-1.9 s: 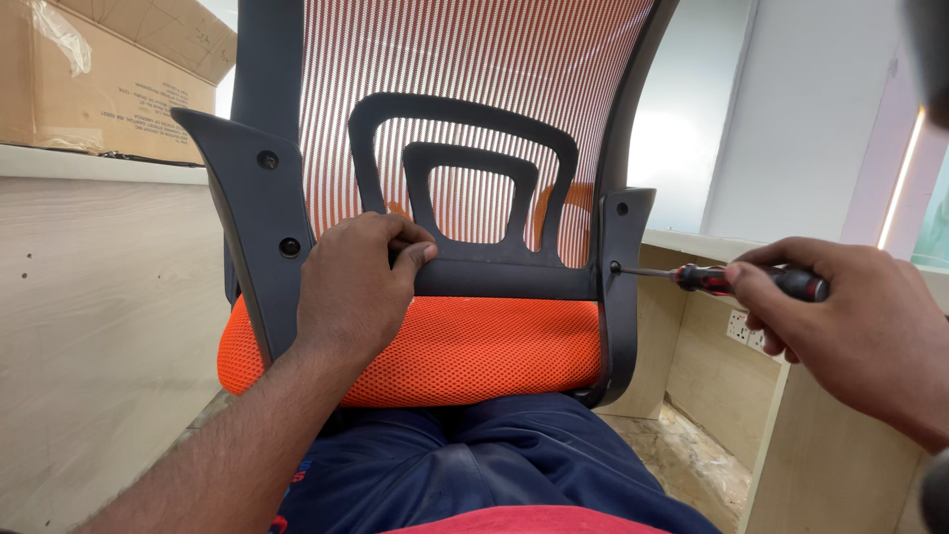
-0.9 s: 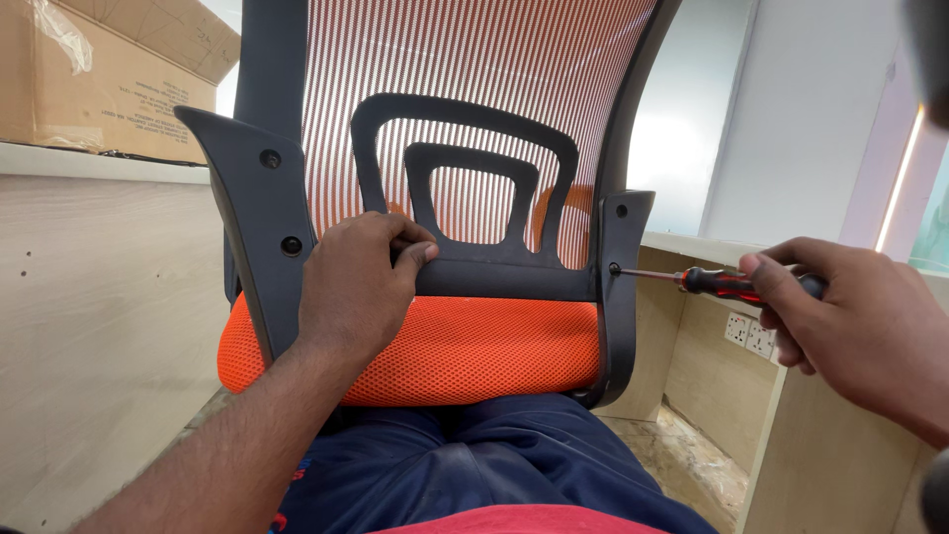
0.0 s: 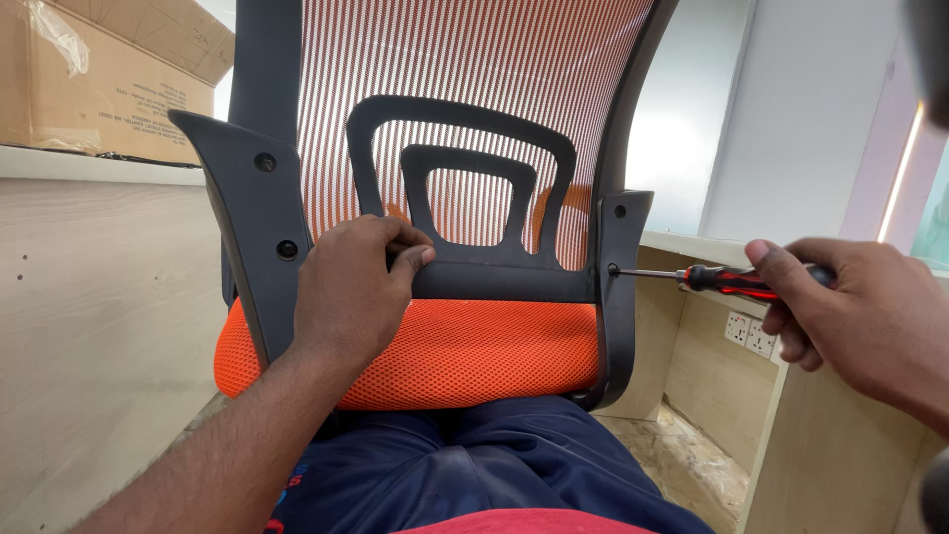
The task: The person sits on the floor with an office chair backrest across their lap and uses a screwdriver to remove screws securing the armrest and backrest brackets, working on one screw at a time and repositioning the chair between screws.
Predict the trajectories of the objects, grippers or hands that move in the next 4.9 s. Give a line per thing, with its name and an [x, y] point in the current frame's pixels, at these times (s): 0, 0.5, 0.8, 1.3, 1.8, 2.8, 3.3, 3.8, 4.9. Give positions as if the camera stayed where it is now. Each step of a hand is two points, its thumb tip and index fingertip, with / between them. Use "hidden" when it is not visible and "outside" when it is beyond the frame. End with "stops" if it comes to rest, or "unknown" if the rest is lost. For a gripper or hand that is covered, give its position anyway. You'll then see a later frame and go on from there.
red and black screwdriver: [721, 280] [719, 284] [728, 267] [729, 266] [726, 267] [730, 262] [727, 263] [726, 269] [727, 273]
right hand: [756, 264]/[768, 277] [754, 270]/[767, 308] [742, 280]/[747, 246] [757, 279]/[755, 254] [752, 282]/[758, 234] [762, 255]/[775, 253] [752, 264]/[768, 263] stops

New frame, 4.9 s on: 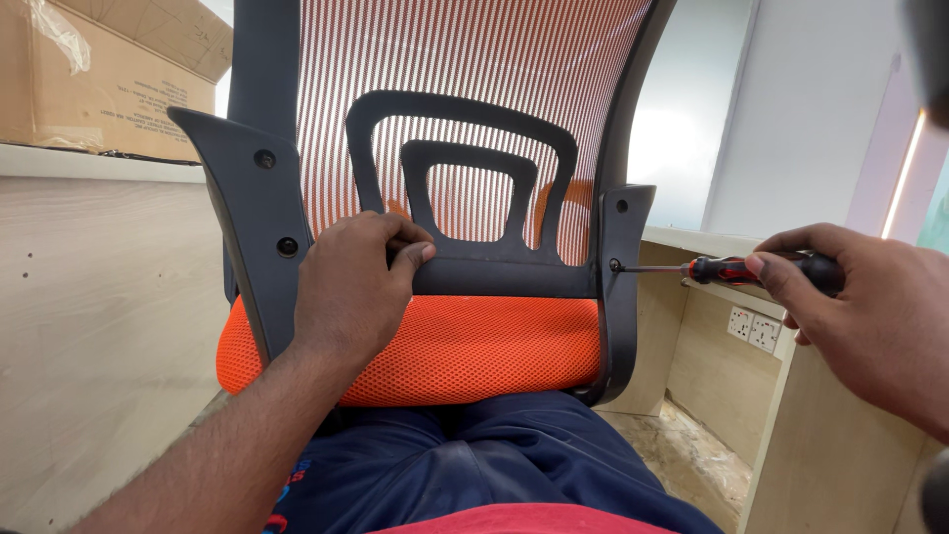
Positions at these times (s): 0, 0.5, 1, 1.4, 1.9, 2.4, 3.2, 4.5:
right hand: [754, 268]/[770, 265] [756, 268]/[774, 264] [756, 271]/[772, 269] [760, 274]/[778, 269] [760, 273]/[776, 268] [760, 269]/[777, 263] [757, 278]/[790, 289] [764, 275]/[792, 251]

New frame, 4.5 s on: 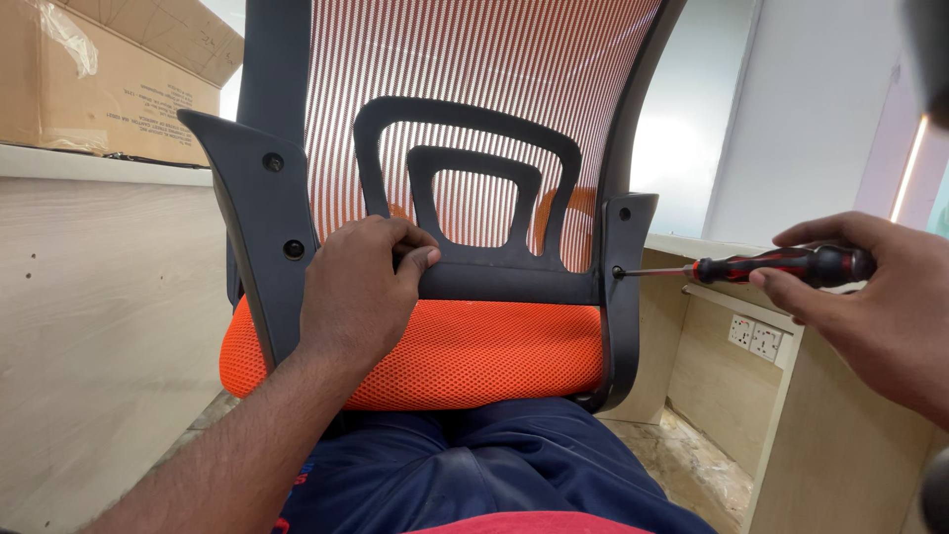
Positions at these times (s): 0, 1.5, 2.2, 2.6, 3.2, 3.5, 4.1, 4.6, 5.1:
red and black screwdriver: [741, 268] [730, 276] [727, 267] [732, 267] [727, 275] stops
right hand: [765, 280]/[792, 256] [763, 269]/[791, 262] [759, 282]/[769, 235] [762, 274]/[772, 245] [759, 278]/[760, 247] [759, 294]/[763, 263] [758, 292]/[773, 278] [757, 295]/[769, 276] [756, 281]/[780, 290]

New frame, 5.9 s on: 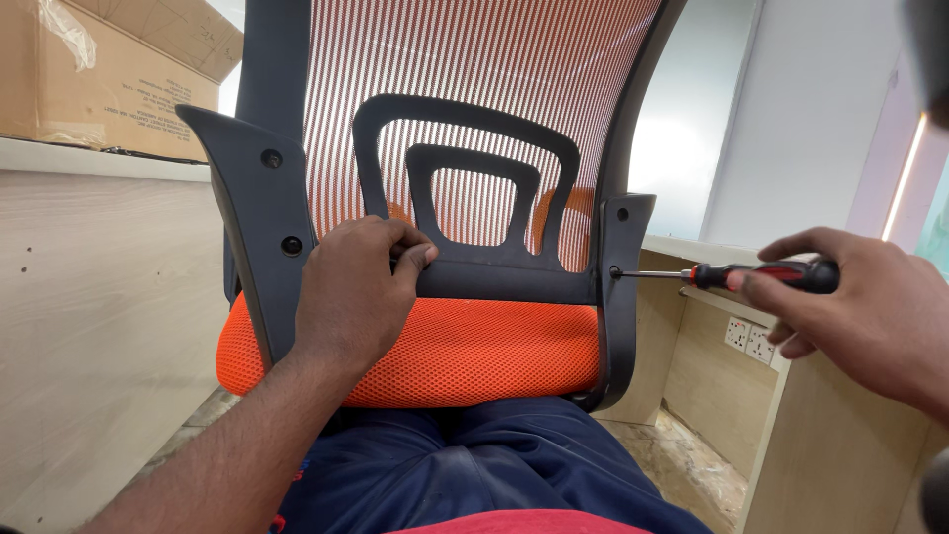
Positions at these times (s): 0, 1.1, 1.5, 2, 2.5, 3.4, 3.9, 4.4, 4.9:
red and black screwdriver: [724, 276] [730, 272] [728, 267] [733, 257] [731, 267] stops
right hand: [751, 284]/[782, 278] [771, 249]/[783, 268] [758, 264]/[767, 262] [765, 249]/[772, 246] [766, 255]/[774, 256] [767, 255]/[774, 254] [765, 255]/[771, 256] [765, 254]/[771, 257] [772, 255]/[779, 256]

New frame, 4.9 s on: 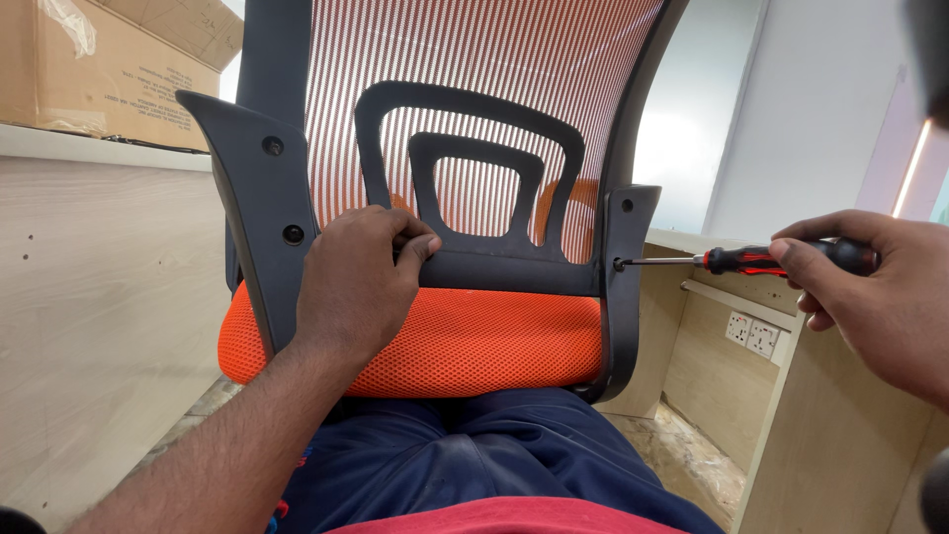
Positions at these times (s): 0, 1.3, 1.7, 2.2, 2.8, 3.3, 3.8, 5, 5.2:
red and black screwdriver: [746, 260] [755, 240] [681, 259] [614, 295] [635, 271] [658, 251] [632, 237] [672, 240] [699, 265]
small dark screw: hidden hidden hidden [553, 256] [581, 270] [623, 269] stops
left hand: [430, 241]/[420, 251] [431, 240]/[420, 253] [446, 250]/[443, 245] [541, 254]/[494, 193] [526, 263]/[511, 215] [444, 261]/[422, 206] [442, 263]/[415, 221] stops
right hand: [783, 248]/[789, 249] [795, 229]/[801, 227] [737, 240]/[714, 269] [593, 262]/[575, 277] [607, 273]/[605, 284] [633, 276]/[638, 284] [622, 274]/[637, 280] [651, 260]/[656, 283] [718, 257]/[693, 276]

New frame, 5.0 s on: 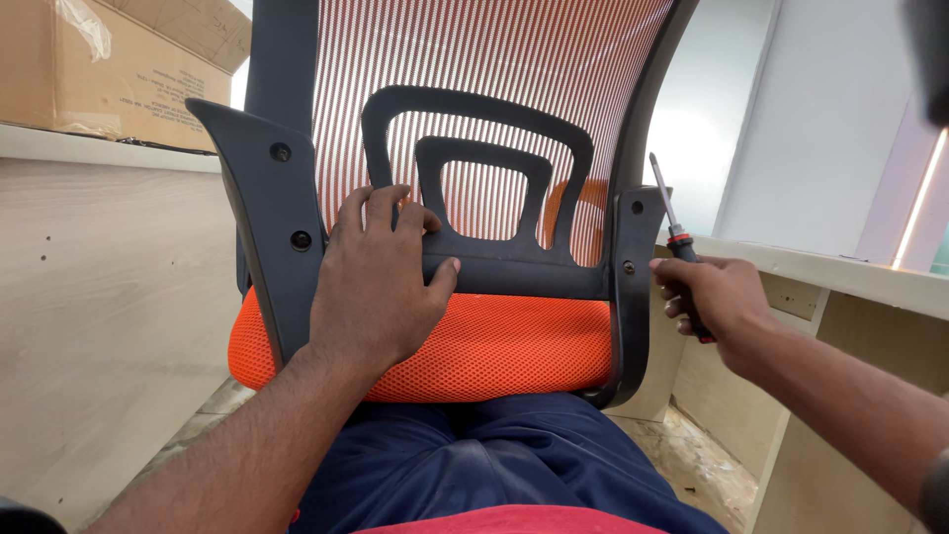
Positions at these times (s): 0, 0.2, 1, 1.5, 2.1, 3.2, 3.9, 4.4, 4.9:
red and black screwdriver: [681, 246] [707, 272] [728, 299] [727, 300] [729, 275] [729, 267] [742, 269] stops
right hand: [660, 267]/[664, 290] [727, 264]/[701, 283] [762, 329]/[768, 310] [755, 320]/[760, 305] [766, 250]/[776, 270] [762, 262]/[790, 227] [793, 253]/[808, 260] [775, 265]/[792, 227] [764, 280]/[774, 237]

